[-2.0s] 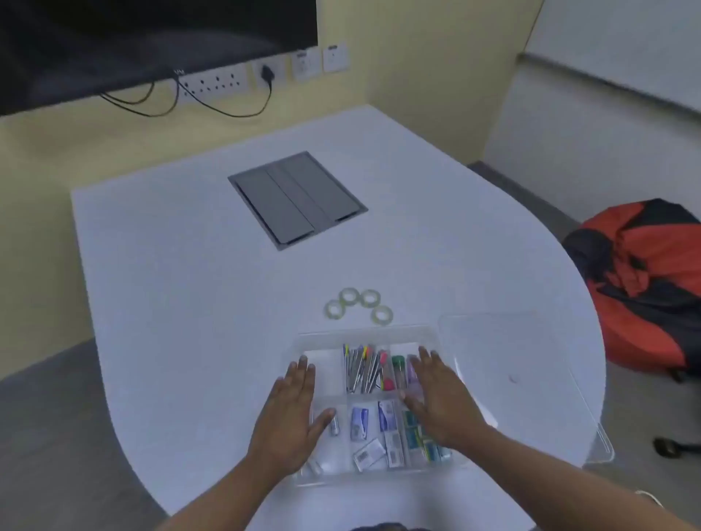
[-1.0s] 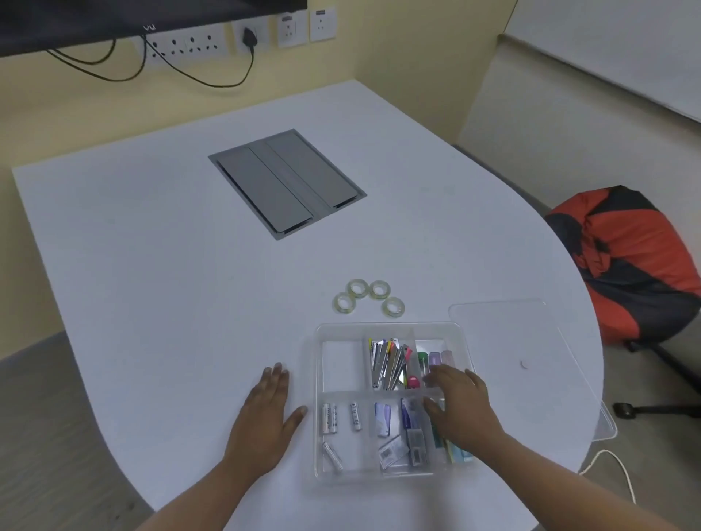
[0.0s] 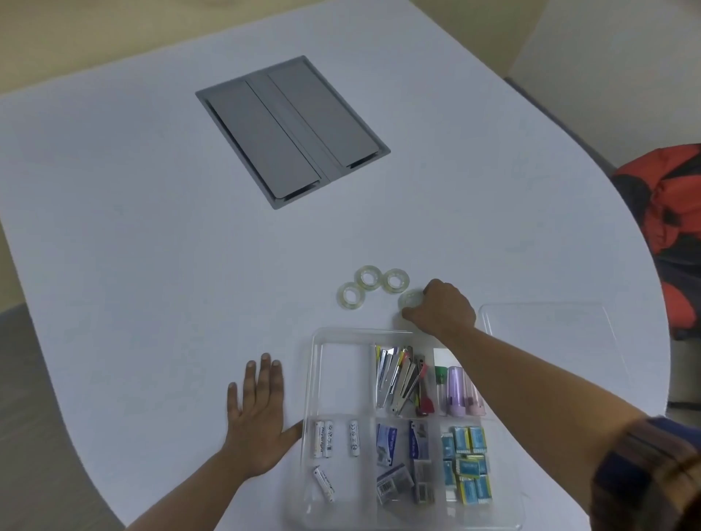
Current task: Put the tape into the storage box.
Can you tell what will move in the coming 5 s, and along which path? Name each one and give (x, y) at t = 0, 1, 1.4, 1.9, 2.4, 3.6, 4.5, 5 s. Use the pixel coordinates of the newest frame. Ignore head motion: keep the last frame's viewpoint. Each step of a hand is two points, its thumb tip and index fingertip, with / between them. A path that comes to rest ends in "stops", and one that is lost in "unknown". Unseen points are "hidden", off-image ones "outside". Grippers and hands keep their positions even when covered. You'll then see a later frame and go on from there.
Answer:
clear tape roll: (411, 303) (349, 390) (344, 393) stops
clear tape roll: (395, 281) (395, 281) (394, 284) (396, 284) (363, 351) (346, 366) stops
clear tape roll: (350, 296) (350, 296) (350, 296) (350, 296) (350, 296) (353, 293) (339, 375) (342, 394)
left hand: (308, 418)/(270, 363) (306, 419)/(271, 363) (307, 419)/(271, 365) (307, 418)/(271, 365) (308, 418)/(271, 364) (365, 300)/(345, 276) (336, 390)/(342, 350) (350, 373)/(342, 346)
right hand: (404, 311)/(425, 300) (355, 388)/(344, 371) (385, 293)/(389, 278) (391, 295)/(402, 275) (353, 367)/(357, 331) (386, 371)/(401, 326) stops

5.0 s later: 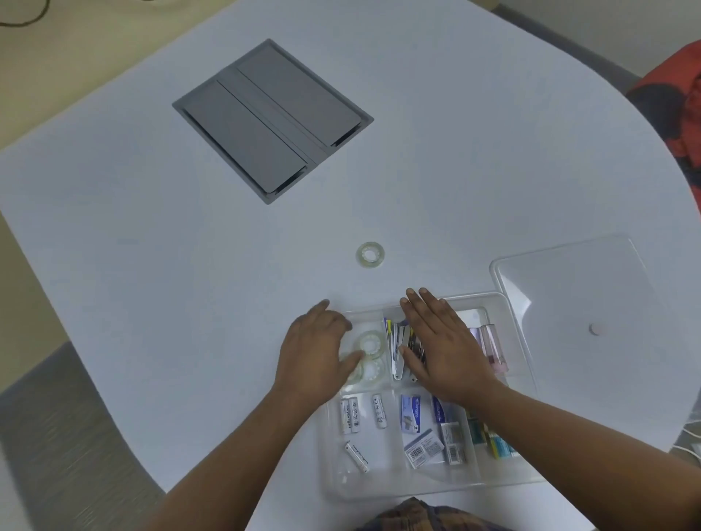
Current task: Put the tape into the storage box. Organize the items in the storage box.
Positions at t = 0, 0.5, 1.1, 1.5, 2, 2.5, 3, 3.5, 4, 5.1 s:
clear tape roll: (370, 255) (371, 255) (376, 253) (352, 325) (345, 349) (363, 344) (363, 356) (365, 373) hidden hidden
left hand: (361, 351)/(350, 326) (375, 272)/(363, 243) (380, 263)/(371, 234) (358, 344)/(351, 334) (349, 352)/(333, 334) (313, 381)/(271, 347) (318, 387)/(272, 348) stops
right hand: (403, 341)/(407, 298) (403, 341)/(407, 297) (403, 341)/(406, 297) (402, 342)/(406, 297) (402, 344)/(407, 298) (373, 358)/(367, 344) (391, 369)/(385, 373) (393, 374)/(385, 374) (388, 386)/(381, 378) (367, 338)/(359, 335)

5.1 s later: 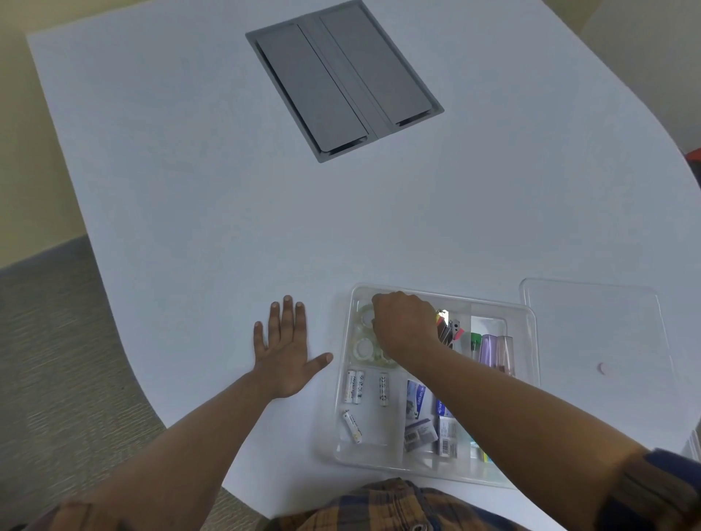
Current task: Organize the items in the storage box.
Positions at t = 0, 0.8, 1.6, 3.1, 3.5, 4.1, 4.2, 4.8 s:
clear tape roll: (364, 349) (361, 347) (364, 321) (369, 309) stops
right hand: (391, 317)/(383, 312) (366, 339)/(372, 326) (375, 313)/(376, 309) (400, 327)/(378, 303) (384, 340)/(367, 317) (387, 343)/(397, 329) (382, 353)/(396, 325) (375, 359)/(396, 322)

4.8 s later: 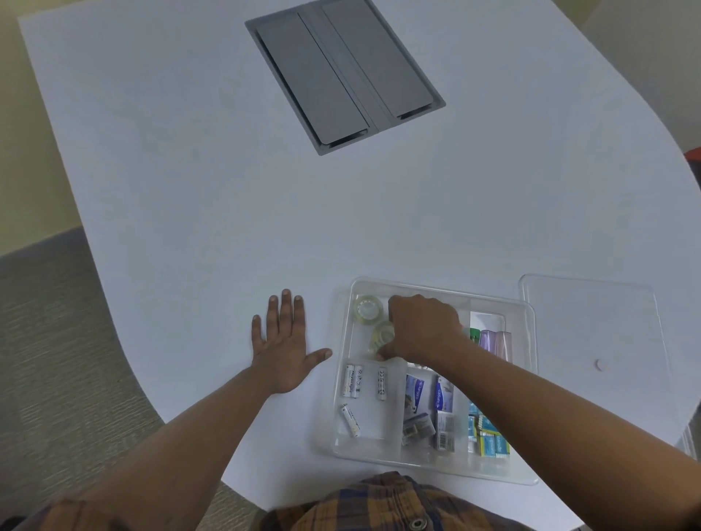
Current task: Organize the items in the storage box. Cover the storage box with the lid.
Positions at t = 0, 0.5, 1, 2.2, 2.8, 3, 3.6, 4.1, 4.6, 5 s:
clear plastic lid: (599, 365) (599, 365) (599, 365) (599, 365) (605, 359) (637, 346) outside (513, 330) (441, 367) (431, 361)
left hand: (330, 346)/(294, 296) (331, 347)/(294, 296) (330, 347)/(294, 297) (491, 446)/(482, 369) (594, 465)/(577, 388) (594, 438)/(579, 368) (511, 329)/(477, 266) (381, 319)/(384, 297) (355, 354)/(341, 338) (379, 369)/(350, 336)
right hand: (374, 354)/(395, 317) (410, 335)/(395, 329) (408, 334)/(386, 320) (584, 442)/(578, 424) (576, 459)/(573, 462) (661, 444)/(657, 430) outside outside (549, 365)/(572, 334) (520, 366)/(543, 332)

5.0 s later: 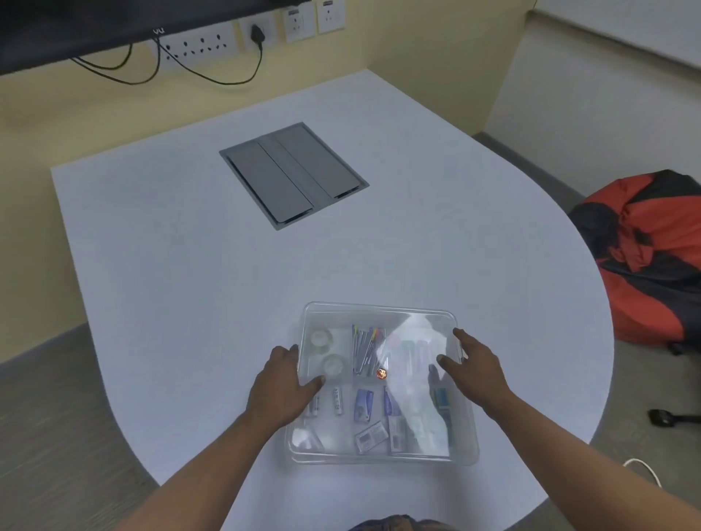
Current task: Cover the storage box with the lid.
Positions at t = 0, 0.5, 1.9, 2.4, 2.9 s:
left hand: (324, 374)/(302, 355) (311, 411)/(305, 332) (315, 435)/(308, 338) (334, 391)/(308, 306) (332, 389)/(309, 306)
right hand: (437, 357)/(454, 329) (443, 408)/(445, 324) (441, 424)/(438, 332) (425, 381)/(445, 306) (418, 368)/(444, 305)

